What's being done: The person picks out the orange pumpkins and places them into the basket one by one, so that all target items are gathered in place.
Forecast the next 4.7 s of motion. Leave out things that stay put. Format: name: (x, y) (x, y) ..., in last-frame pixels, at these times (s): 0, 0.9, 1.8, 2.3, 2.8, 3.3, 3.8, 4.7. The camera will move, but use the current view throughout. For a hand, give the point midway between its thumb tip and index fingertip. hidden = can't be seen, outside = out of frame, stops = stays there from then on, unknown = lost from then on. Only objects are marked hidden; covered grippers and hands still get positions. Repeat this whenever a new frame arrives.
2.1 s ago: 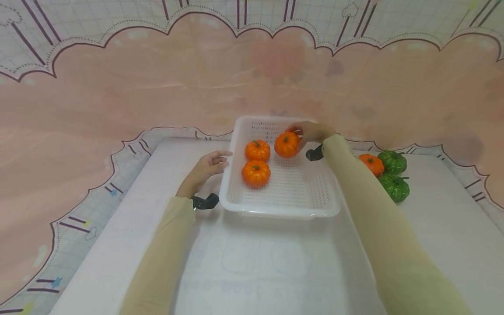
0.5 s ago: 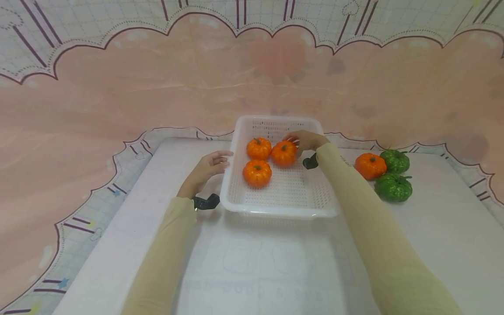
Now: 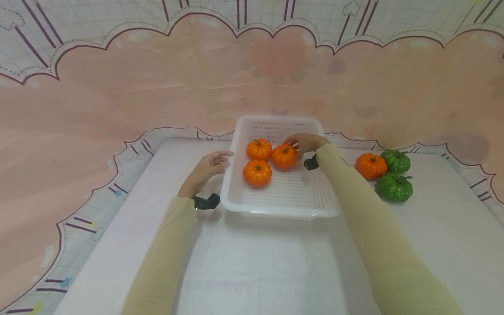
right hand: (286, 153) (284, 153) (279, 139) (279, 135) (283, 128) (292, 123) (304, 122) (338, 121)

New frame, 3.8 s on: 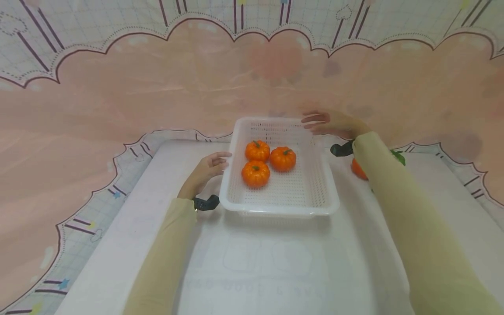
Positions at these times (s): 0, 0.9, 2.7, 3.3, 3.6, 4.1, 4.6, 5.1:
right hand: (301, 123) (334, 122) (373, 146) (371, 151) (368, 155) (364, 159) (361, 160) (359, 161)

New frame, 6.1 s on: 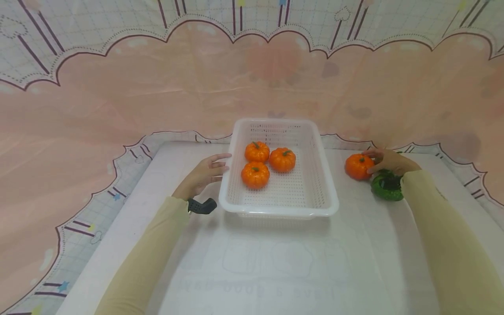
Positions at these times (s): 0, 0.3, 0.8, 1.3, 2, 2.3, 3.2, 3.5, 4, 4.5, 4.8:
larger orange pumpkin: (360, 166) (360, 167) (360, 167) (359, 167) (358, 167) (357, 167) (358, 161) (360, 158) (363, 150) (365, 141) (364, 138)
right hand: (357, 164) (356, 164) (357, 165) (357, 165) (355, 164) (354, 164) (356, 159) (358, 156) (361, 148) (364, 140) (363, 137)

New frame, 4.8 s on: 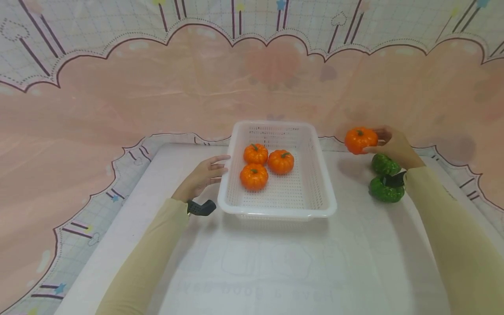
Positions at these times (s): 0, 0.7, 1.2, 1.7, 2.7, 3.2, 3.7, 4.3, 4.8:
larger orange pumpkin: (361, 140) (353, 137) (350, 138) (341, 141) hidden hidden (295, 165) (285, 178) (281, 186)
right hand: (360, 139) (352, 136) (349, 136) (340, 136) unknown

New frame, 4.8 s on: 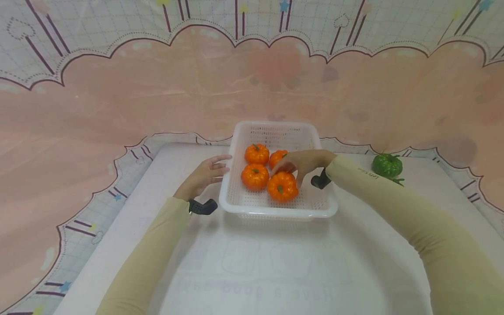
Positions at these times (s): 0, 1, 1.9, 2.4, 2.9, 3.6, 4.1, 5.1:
larger orange pumpkin: (283, 186) (280, 194) (279, 193) (277, 195) stops
right hand: (275, 183) (273, 191) (273, 189) (272, 192) (272, 193) (273, 189) (273, 181) (291, 147)

